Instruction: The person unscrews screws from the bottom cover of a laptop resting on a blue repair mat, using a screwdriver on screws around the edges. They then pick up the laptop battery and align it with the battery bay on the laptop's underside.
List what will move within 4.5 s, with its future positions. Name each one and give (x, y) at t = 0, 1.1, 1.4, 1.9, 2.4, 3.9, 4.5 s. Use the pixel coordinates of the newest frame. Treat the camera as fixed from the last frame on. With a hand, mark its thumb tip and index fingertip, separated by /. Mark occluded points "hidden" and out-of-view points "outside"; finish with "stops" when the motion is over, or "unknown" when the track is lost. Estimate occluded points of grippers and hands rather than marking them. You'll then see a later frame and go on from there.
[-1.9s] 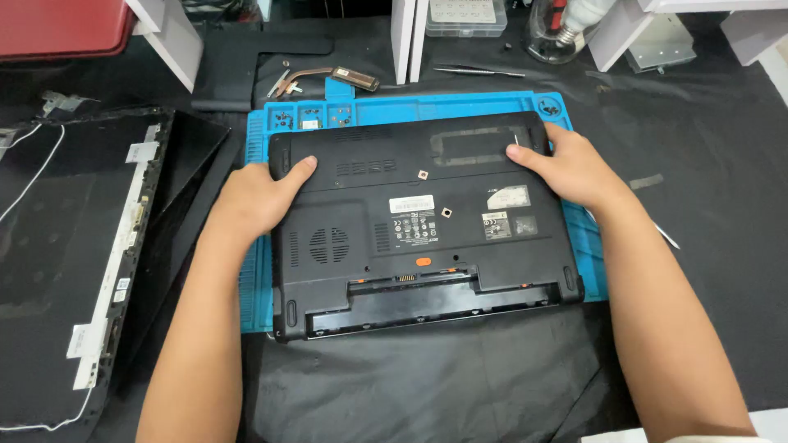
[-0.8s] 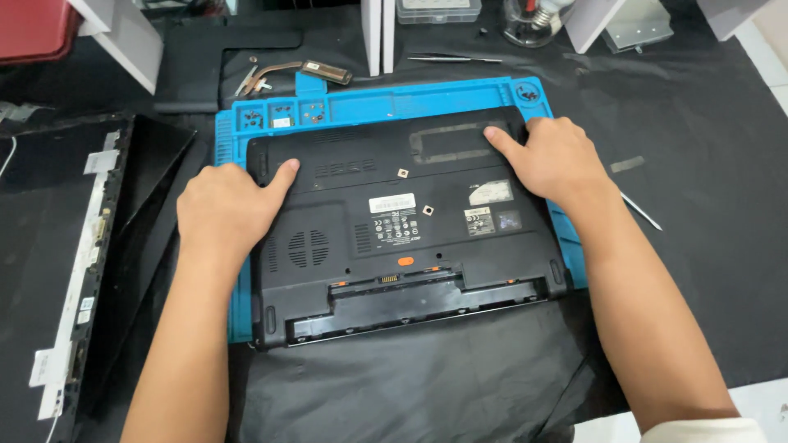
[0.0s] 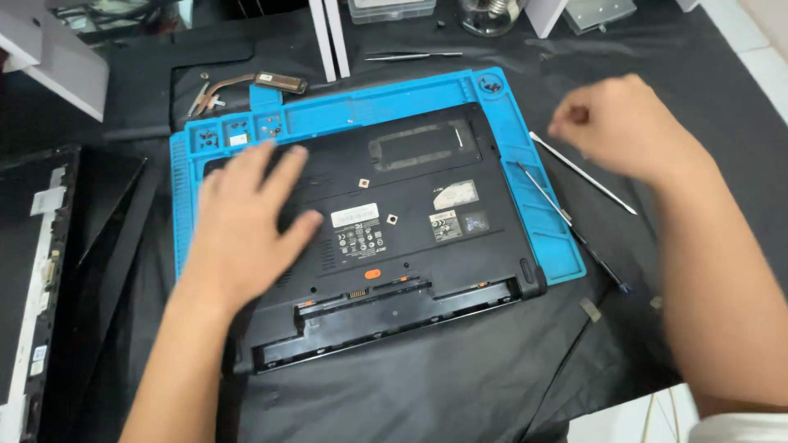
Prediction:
black screwdriver with blue cap: (579, 235) (604, 226) (623, 186) (621, 172) (608, 184) (513, 195) (474, 191)
tiny black screw: hidden hidden hidden hidden hidden (376, 237) (360, 244)
left hand: (316, 219)/(296, 150) (476, 78)/(487, 76) (488, 80)/(484, 78) (495, 66)/(489, 62) (373, 244)/(367, 222) (372, 249)/(369, 227) (379, 245)/(364, 219)
right hand: (556, 129)/(560, 121) (608, 248)/(602, 245) (634, 209)/(621, 200) (640, 192)/(626, 176) (623, 203)/(620, 178) (553, 196)/(565, 148) (512, 184)/(522, 147)

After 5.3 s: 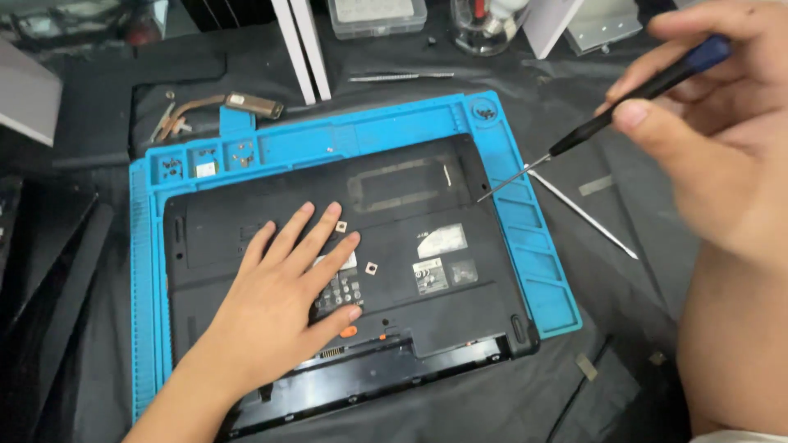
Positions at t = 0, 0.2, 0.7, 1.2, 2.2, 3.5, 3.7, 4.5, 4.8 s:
black screwdriver with blue cap: (597, 123) (591, 122) (605, 126) (595, 109) (543, 110) (538, 119) (539, 121) (538, 142) (546, 135)
tiny black screw: (480, 201) (476, 193) (499, 196) (500, 183) (497, 184) hidden hidden hidden hidden
left hand: (356, 314)/(352, 237) (356, 316)/(352, 239) (356, 309)/(354, 234) (359, 310)/(356, 235) (360, 311)/(355, 236) (358, 310)/(353, 237) (357, 312)/(353, 239) (357, 328)/(359, 236) (412, 301)/(401, 210)
right hand: (633, 114)/(676, 41) (632, 110)/(673, 36) (645, 120)/(691, 53) (627, 90)/(657, 65) (536, 72)/(556, 33) (543, 90)/(547, 8) (531, 98)/(557, 36) (535, 100)/(547, 51) (528, 114)/(540, 37)

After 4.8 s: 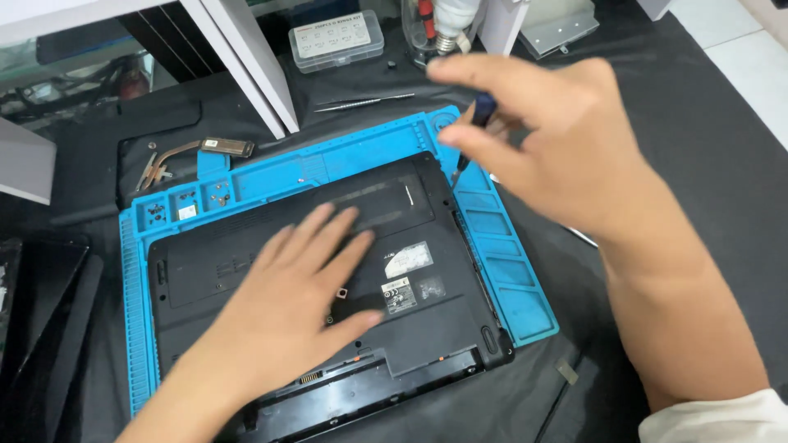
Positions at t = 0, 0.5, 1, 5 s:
left hand: (377, 320)/(360, 232) (444, 275)/(435, 195) (445, 275)/(435, 196) (441, 121)/(436, 120)

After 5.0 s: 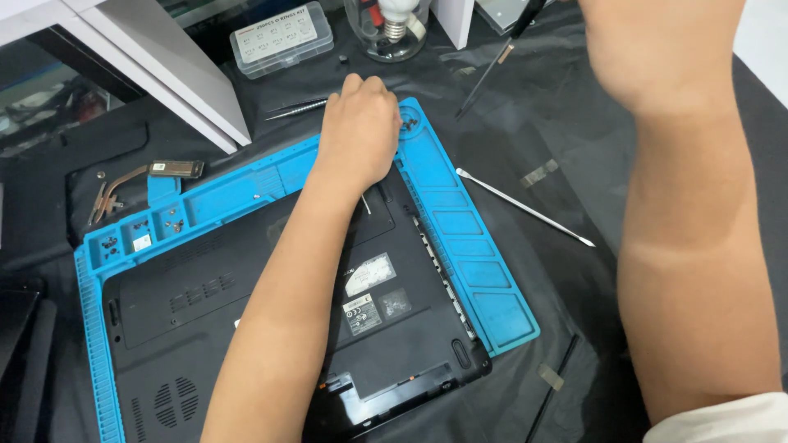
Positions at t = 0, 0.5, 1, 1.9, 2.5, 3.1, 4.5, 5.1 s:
black screwdriver with blue cap: hidden hidden (443, 51) (413, 62) (408, 64) (413, 73) (329, 92) (318, 92)
tiny black screw: hidden hidden (357, 148) (347, 147) (356, 154) (363, 166) hidden hidden
left hand: (393, 119)/(389, 119) (393, 122)/(387, 117) (348, 151)/(336, 130) (343, 153)/(337, 136) (351, 159)/(347, 142) (355, 171)/(363, 163) (350, 177)/(361, 162) (356, 182)/(364, 169)

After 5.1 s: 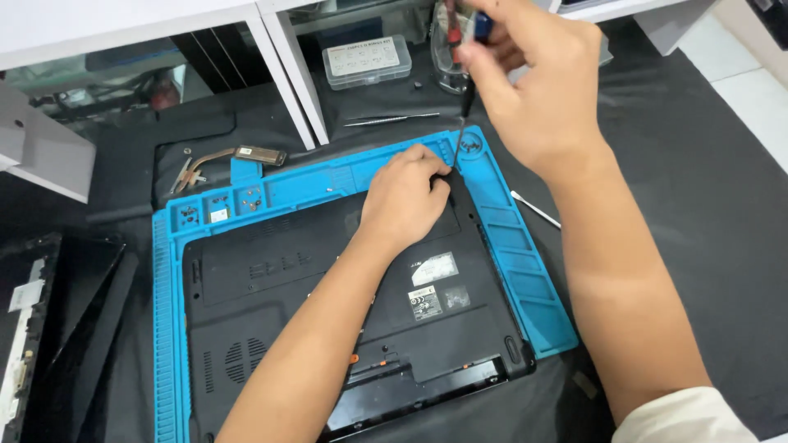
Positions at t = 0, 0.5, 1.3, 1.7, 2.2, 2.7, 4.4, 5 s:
black screwdriver with blue cap: (469, 91) (470, 93) (472, 101) (469, 98) (496, 84) (514, 74) (510, 69) (516, 68)
tiny black screw: hidden hidden hidden hidden hidden (451, 165) (445, 154) (447, 148)
left hand: (438, 181)/(444, 172) (439, 183)/(443, 173) (438, 183)/(442, 174) (438, 181)/(443, 172) (446, 184)/(449, 166) (449, 174)/(442, 168) (445, 166)/(445, 157) (444, 163)/(447, 153)
right hand: (491, 43)/(469, 27) (476, 47)/(473, 14) (472, 49)/(473, 23) (460, 77)/(462, 19) (511, 40)/(524, 29) (546, 16)/(552, 24) (638, 65)/(631, 68) (624, 127)/(621, 129)

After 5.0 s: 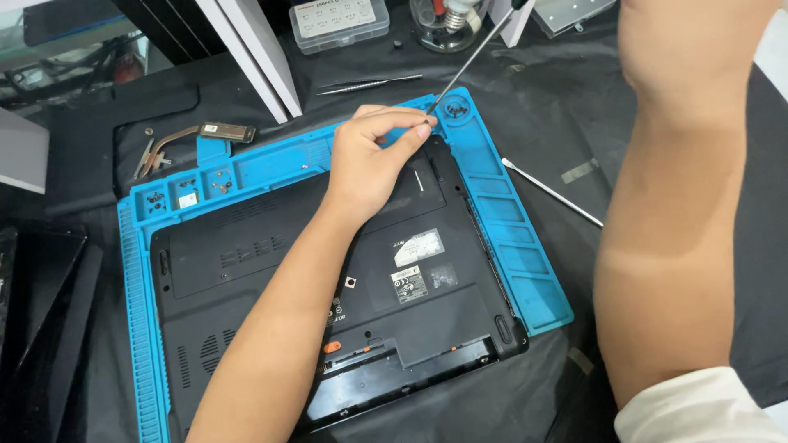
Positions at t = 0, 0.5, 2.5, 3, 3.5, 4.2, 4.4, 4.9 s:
black screwdriver with blue cap: (505, 18) (501, 17) (481, 13) (480, 18) (507, 36) (695, 326) (693, 324) (725, 311)
tiny black screw: (428, 116) (423, 120) (408, 113) (414, 113) hidden hidden hidden hidden
left hand: (426, 133)/(428, 122) (422, 133)/(426, 122) (406, 116)/(421, 123) (411, 122)/(426, 128) (400, 139)/(429, 107) (456, 183)/(445, 150) (457, 180)/(446, 150) (470, 193)/(474, 176)
right hand: (625, 81)/(622, 84) (611, 103)/(607, 106) (623, 0)/(621, 7) (637, 3)/(630, 4) outside (716, 323)/(777, 260) (726, 329)/(785, 274) outside

